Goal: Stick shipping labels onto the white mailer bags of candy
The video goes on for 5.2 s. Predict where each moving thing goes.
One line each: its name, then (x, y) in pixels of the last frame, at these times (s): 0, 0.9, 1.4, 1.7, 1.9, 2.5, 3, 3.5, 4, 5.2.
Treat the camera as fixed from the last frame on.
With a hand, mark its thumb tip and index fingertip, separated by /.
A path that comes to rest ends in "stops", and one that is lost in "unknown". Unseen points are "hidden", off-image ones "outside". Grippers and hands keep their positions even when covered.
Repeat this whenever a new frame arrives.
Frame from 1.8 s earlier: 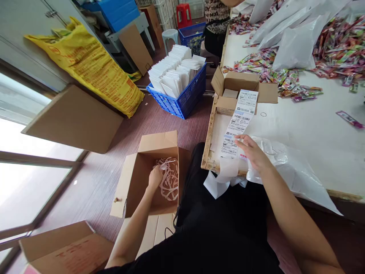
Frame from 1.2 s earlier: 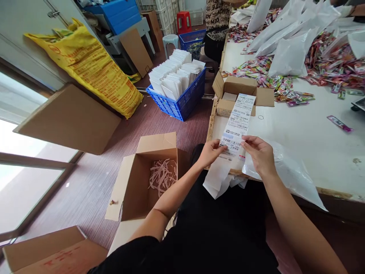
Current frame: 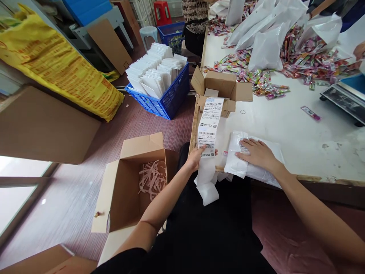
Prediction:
strip of shipping labels: (209, 129) (213, 130) (214, 133) (213, 132) (212, 131) (214, 132) (217, 129) stops
white bubble mailer: hidden outside outside outside (340, 118) (300, 120) (286, 160) (281, 169) (270, 166) (271, 168)
printed shipping label: (242, 151) (252, 147) hidden hidden hidden hidden hidden hidden hidden hidden
printed shipping label: (206, 144) (209, 144) (211, 147) (210, 146) (209, 145) (210, 146) (214, 142) stops
left hand: (206, 143)/(212, 144) (206, 145)/(210, 146) (209, 150)/(211, 150) (209, 152)/(210, 149) (209, 150)/(210, 147) (209, 151)/(210, 147) (255, 150)/(243, 135) (237, 173)/(243, 165) (233, 181)/(234, 172) (232, 174)/(228, 179)
right hand: (238, 152)/(239, 143) (274, 162)/(284, 161) unknown

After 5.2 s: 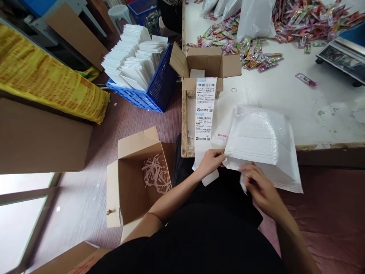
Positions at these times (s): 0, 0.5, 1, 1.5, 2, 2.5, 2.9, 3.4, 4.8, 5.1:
strip of shipping labels: (204, 112) (204, 112) (204, 112) (205, 115) (196, 114) (200, 116) (196, 121) (195, 107) (194, 111) (208, 108)
white bubble mailer: (262, 145) (262, 145) (259, 138) (253, 135) (241, 137) (241, 137) (241, 137) (241, 137) hidden hidden
printed shipping label: (203, 127) (203, 127) (203, 127) (204, 128) (194, 128) (198, 129) (193, 135) (206, 146) hidden hidden
printed shipping label: hidden hidden hidden hidden hidden hidden hidden hidden (193, 129) (206, 126)
thin adhesive liner strip: (244, 183) (316, 193) (290, 180) (240, 177) (206, 178) (125, 188) (114, 180) hidden hidden hidden
left hand: (226, 157)/(221, 162) (221, 149)/(236, 142) (229, 139)/(220, 143) (204, 117)/(196, 112) (223, 177)/(223, 158) (145, 179)/(135, 176) (172, 129)/(181, 129) (196, 125)/(202, 122) (192, 130)/(199, 130) (196, 132)/(200, 135)
right hand: (248, 182)/(247, 187) (325, 184)/(325, 167) (282, 158)/(279, 164) (255, 159)/(255, 166) (227, 155)/(230, 171) (204, 122)/(206, 111) (204, 128)/(205, 120) (238, 148)/(235, 153) unknown

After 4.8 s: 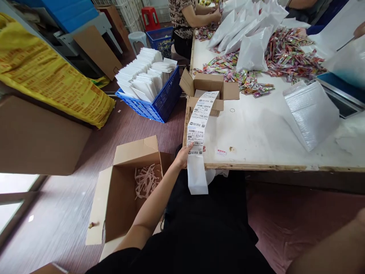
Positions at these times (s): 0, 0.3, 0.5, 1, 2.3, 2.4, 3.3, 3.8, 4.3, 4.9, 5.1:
strip of shipping labels: (198, 126) (210, 125) stops
white bubble mailer: (311, 114) (307, 117) (306, 117) (267, 153) (262, 163) (262, 162) (264, 163) (256, 153) (253, 158) (243, 150) (243, 150)
printed shipping label: (196, 142) (207, 140) stops
thin adhesive liner strip: hidden hidden hidden hidden hidden hidden hidden hidden (251, 193) (211, 184) (175, 173)
left hand: (194, 142)/(200, 143) (198, 145)/(201, 148) (197, 144)/(201, 147) (219, 142)/(213, 133) (240, 184)/(231, 187) (242, 177)/(231, 183) (227, 161)/(231, 155) (227, 159)/(224, 165) (233, 147)/(228, 149) (218, 187)/(221, 173) (169, 174)/(172, 176)

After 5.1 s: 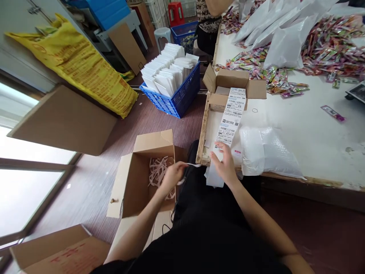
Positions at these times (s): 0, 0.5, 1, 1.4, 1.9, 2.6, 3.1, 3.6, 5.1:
strip of shipping labels: (230, 122) (222, 124) (229, 139) (213, 122) (213, 129) (213, 130) (215, 127) (218, 126) (235, 126)
white bubble mailer: (268, 153) (268, 153) (268, 153) (268, 153) (268, 153) (261, 150) (302, 152) hidden hidden
white bubble mailer: outside outside outside outside outside outside outside outside (316, 163)
printed shipping label: (225, 136) (214, 142) (225, 169) (305, 155) (251, 153) (256, 152) (279, 145) hidden hidden
left hand: (184, 166)/(186, 168) (183, 147)/(183, 144) (225, 147)/(236, 152) (210, 139)/(214, 136) (211, 141)/(217, 141) (211, 143)/(217, 143) (214, 143)/(217, 144) (216, 143)/(217, 143) (260, 147)/(256, 153)
right hand: (212, 150)/(214, 145) (220, 137)/(230, 124) (232, 166)/(226, 165) (322, 141)/(328, 142) (242, 153)/(243, 140) (273, 145)/(292, 143) (324, 163)/(323, 162) outside (315, 192)/(303, 183)

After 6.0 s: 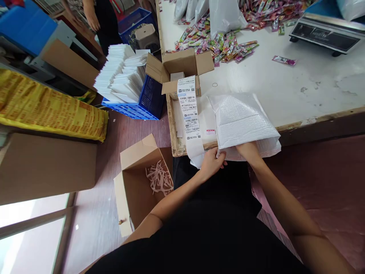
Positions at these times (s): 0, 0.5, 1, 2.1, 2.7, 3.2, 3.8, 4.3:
strip of shipping labels: (190, 113) (190, 113) (190, 113) (190, 113) (190, 113) (190, 113) (190, 113) (182, 116)
white bubble mailer: (244, 125) (241, 124) (242, 122) (244, 125) (233, 122) (241, 134) (241, 127) (241, 127)
thin adhesive liner strip: hidden hidden hidden hidden hidden (233, 170) (186, 158) (152, 158)
left hand: (225, 153)/(226, 157) (223, 150)/(218, 156) (220, 148)/(215, 156) (212, 139)/(221, 128) (212, 130)/(203, 141) (212, 105)/(219, 114) (185, 165)/(190, 165) (158, 157)/(154, 152)

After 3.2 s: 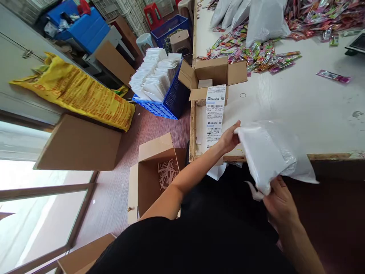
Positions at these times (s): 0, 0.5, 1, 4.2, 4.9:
strip of shipping labels: (214, 118) (214, 118) (206, 121) (210, 118) (213, 115)
white bubble mailer: (271, 154) (271, 146) (271, 146) hidden hidden
white bubble mailer: hidden hidden hidden (304, 120) (267, 139)
thin adhesive liner strip: (254, 191) (205, 166) (170, 157) hidden hidden
left hand: (240, 116)/(247, 126) (202, 172)/(206, 173) (176, 157)/(172, 151) (204, 138)/(198, 131) (237, 133)/(230, 144)
right hand: (266, 171)/(262, 175) (207, 143)/(208, 145) (208, 128)/(208, 125) (334, 144)/(329, 147) (293, 152)/(306, 143)

